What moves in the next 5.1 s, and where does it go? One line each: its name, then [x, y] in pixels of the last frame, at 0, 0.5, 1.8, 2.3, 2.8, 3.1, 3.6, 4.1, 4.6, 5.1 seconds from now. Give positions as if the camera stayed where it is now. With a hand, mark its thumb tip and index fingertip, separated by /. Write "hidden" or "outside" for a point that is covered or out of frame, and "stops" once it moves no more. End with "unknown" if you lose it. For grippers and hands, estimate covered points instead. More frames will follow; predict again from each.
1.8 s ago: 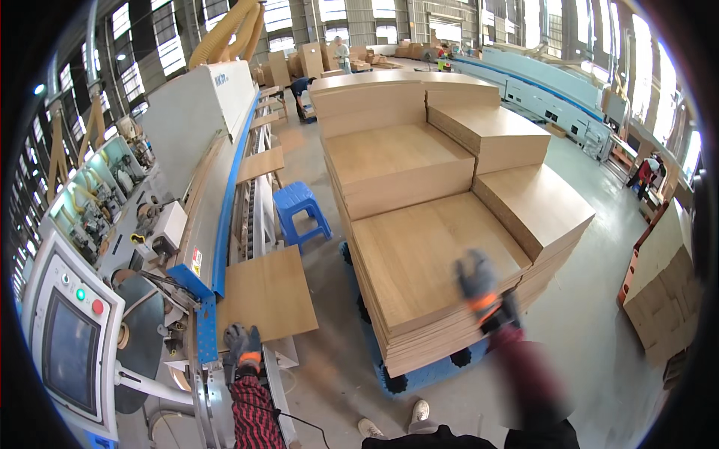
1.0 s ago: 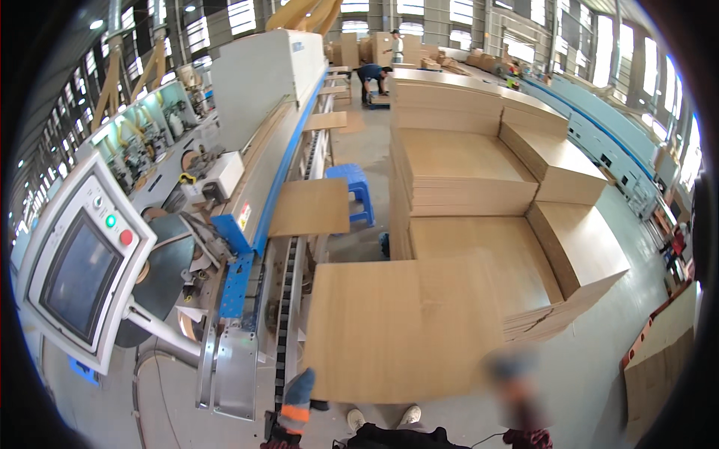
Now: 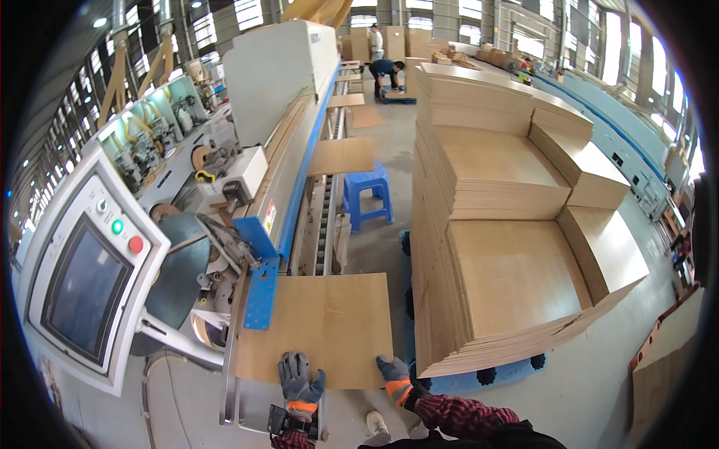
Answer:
light wood panel: [317, 328] [324, 295] [365, 156] stops
light wood panel: [494, 157] [494, 157] [495, 164] [527, 260] [491, 339] [397, 407] [275, 375] [327, 283] [324, 120] [324, 120]
light wood panel: hidden hidden hidden hidden [503, 263] [503, 263] [503, 263] [501, 284] [489, 272] [387, 362]
left hand: [320, 373]/[302, 358] [309, 335]/[294, 322] [430, 183]/[429, 183] [401, 351]/[399, 342] [334, 393]/[350, 374] [288, 434]/[298, 421] [305, 414]/[285, 409] [463, 357]/[441, 328] [424, 309]/[428, 306] [285, 428]/[297, 415]
right hand: [379, 357]/[379, 366] [368, 339]/[381, 329] [562, 213]/[563, 226] [578, 318]/[576, 319] [545, 359]/[544, 354] [471, 388]/[462, 376] [384, 378]/[382, 372] [377, 294]/[381, 294] [408, 371]/[402, 371] [499, 388]/[482, 383]

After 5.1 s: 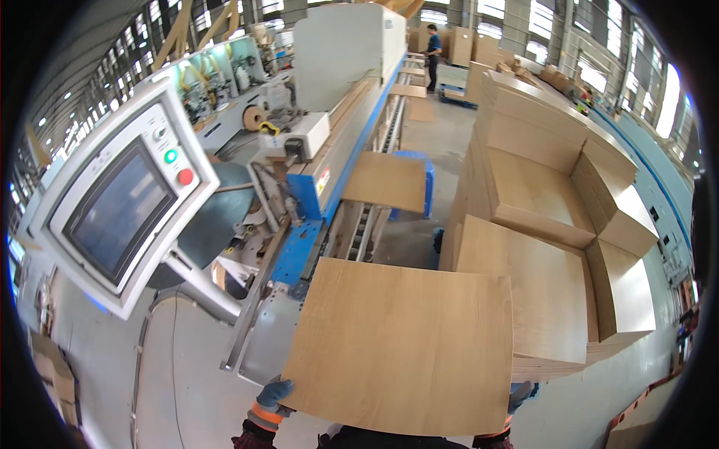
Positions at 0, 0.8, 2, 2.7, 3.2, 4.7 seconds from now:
light wood panel: [404, 342] [332, 314] [398, 96] stops
light wood panel: [534, 292] [534, 292] [464, 323] [367, 356] [324, 332] [413, 102]
left hand: [289, 384]/[304, 374] [313, 366]/[297, 351] [360, 358]/[371, 352] [271, 379]/[272, 378] [314, 383]/[302, 367] [480, 306]/[456, 298]
right hand: [499, 395]/[485, 386] [395, 346]/[394, 342] [439, 391]/[447, 375] [445, 401]/[439, 387] [396, 366]/[390, 359] [581, 325]/[587, 335]

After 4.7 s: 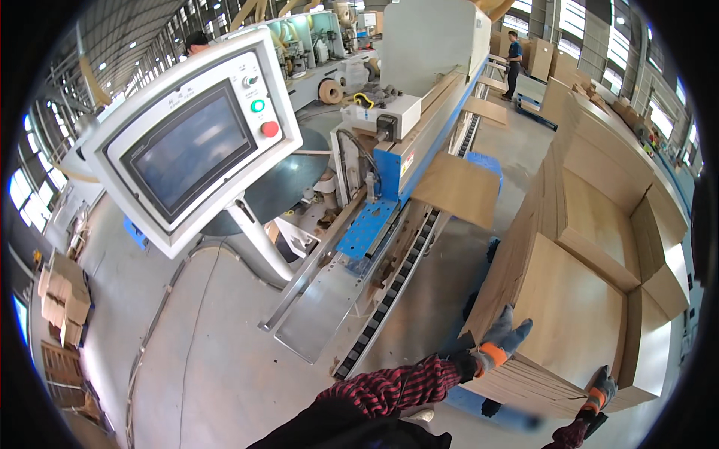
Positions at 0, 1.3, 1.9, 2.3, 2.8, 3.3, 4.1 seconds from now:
light wood panel: [567, 312] [390, 292] [433, 233] [494, 95] stops
light wood panel: hidden [566, 312] [566, 312] [575, 324] [459, 344] [384, 307] [423, 255]
left hand: [530, 321]/[508, 308] [374, 330]/[362, 307] [405, 267]/[397, 254] [511, 328]/[506, 333] [343, 350]/[346, 361] [368, 361]/[360, 338] [398, 289]/[390, 271]
right hand: [604, 368]/[606, 380] [446, 345]/[442, 342] [433, 341]/[435, 337] [595, 381]/[597, 389] [508, 402]/[509, 395] [424, 368]/[424, 364] [455, 300]/[451, 301]

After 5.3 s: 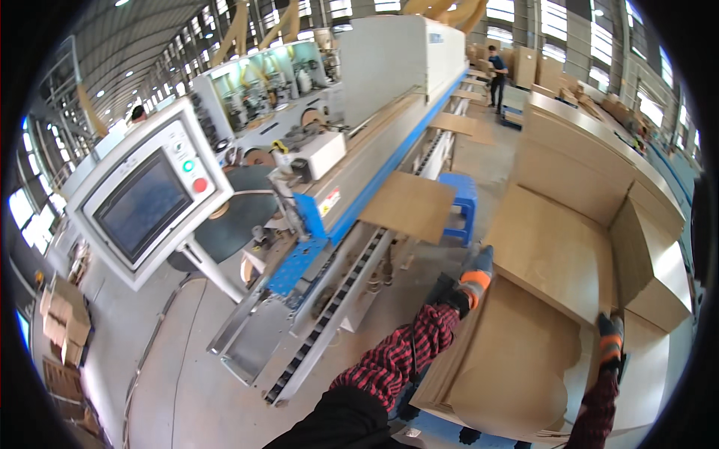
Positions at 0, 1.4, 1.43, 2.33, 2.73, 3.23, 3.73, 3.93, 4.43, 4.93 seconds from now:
light wood panel: [550, 253] [303, 320] [303, 320] [433, 151] stops
light wood panel: hidden [534, 284] [534, 284] [534, 284] [519, 308] [351, 368] [316, 352] [322, 335] [368, 287] [376, 241]
left hand: [489, 247]/[483, 244] [293, 368]/[282, 348] [294, 366]/[283, 346] [408, 298]/[403, 286] [433, 315]/[444, 311] [258, 384]/[266, 379] [282, 394]/[269, 375] [302, 378]/[294, 357] [335, 318]/[328, 298] [352, 260]/[342, 246]
right hand: [603, 314]/[607, 322] [367, 385]/[367, 382] [370, 381]/[369, 379] [500, 360]/[514, 354] [568, 370]/[571, 369] [426, 425]/[427, 421] [375, 405]/[376, 404] [364, 386]/[368, 390] [381, 345]/[412, 338] [624, 287]/[648, 306]

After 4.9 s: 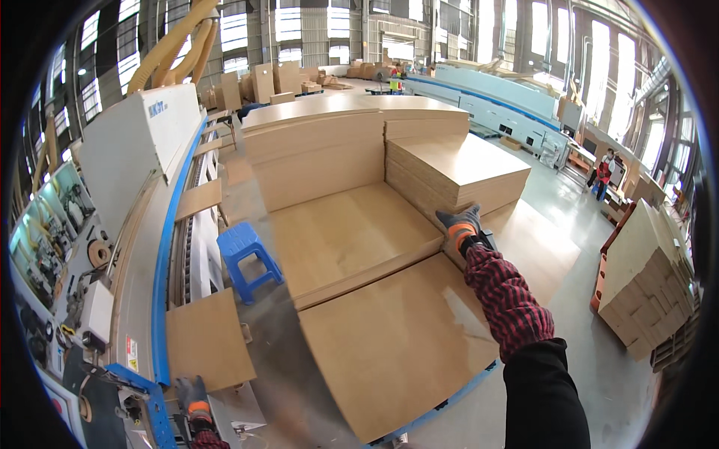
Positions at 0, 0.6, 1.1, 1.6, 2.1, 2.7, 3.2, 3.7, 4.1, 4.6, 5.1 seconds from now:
light wood panel: [208, 340] [186, 197] [186, 197] [186, 197] [186, 197] [186, 197] [186, 197] [186, 197] [186, 197] [186, 197] hidden
light wood panel: [461, 156] [466, 162] [471, 162] [469, 174] [466, 179] [354, 385] outside outside [196, 410] [173, 355] [173, 355]
light wood panel: [399, 337] [399, 337] [399, 337] [399, 337] [399, 337] [399, 337] [399, 337] [399, 337] [399, 337] [382, 356] outside
stack of wood panels: [457, 174] [465, 177] [470, 178] [469, 193] [461, 195] stops
left hand: [197, 379]/[180, 372] [225, 375]/[208, 356] [295, 371]/[289, 357] [438, 283]/[429, 270] [472, 207]/[454, 215] outside outside outside [213, 434]/[193, 426] [303, 415]/[304, 403] outside
right hand: [441, 214]/[480, 205] [479, 213]/[489, 208] [491, 185]/[480, 199] [513, 198]/[515, 202] [529, 176]/[535, 179] [487, 279]/[473, 278] [315, 437]/[311, 437] [277, 417]/[277, 415] [281, 431]/[282, 416] [459, 321]/[476, 316] outside/[384, 448]

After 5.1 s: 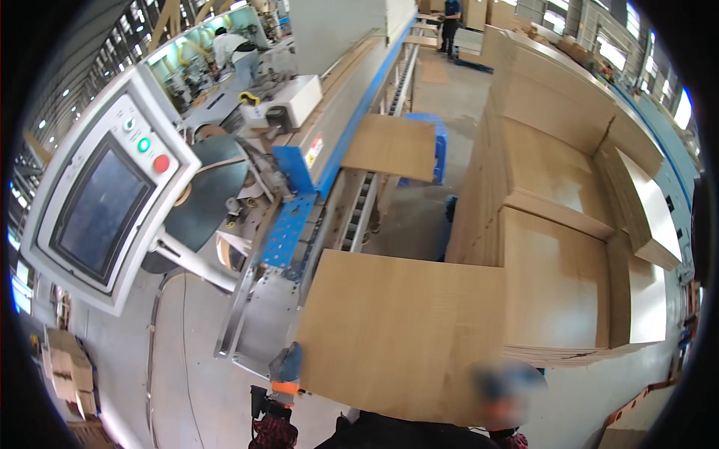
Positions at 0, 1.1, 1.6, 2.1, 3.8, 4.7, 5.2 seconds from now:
light wood panel: [404, 335] [346, 266] [378, 216] [448, 61] stops
light wood panel: [556, 281] [556, 281] [556, 281] [527, 278] [375, 246] [455, 143] [455, 143]
light wood panel: [649, 204] [649, 204] [649, 204] [649, 204] [649, 204] [658, 211] [607, 279]
left hand: [293, 346]/[300, 349] [322, 313]/[310, 295] [344, 243]/[330, 232] [441, 291]/[444, 287] [331, 276]/[323, 255] [506, 289]/[503, 277] [555, 301]/[564, 282]
right hand: [483, 367]/[482, 363] [397, 295]/[401, 306] [588, 294]/[601, 294] [573, 327]/[576, 337] [643, 253]/[650, 265] [660, 244]/[656, 254] [605, 361]/[602, 347]

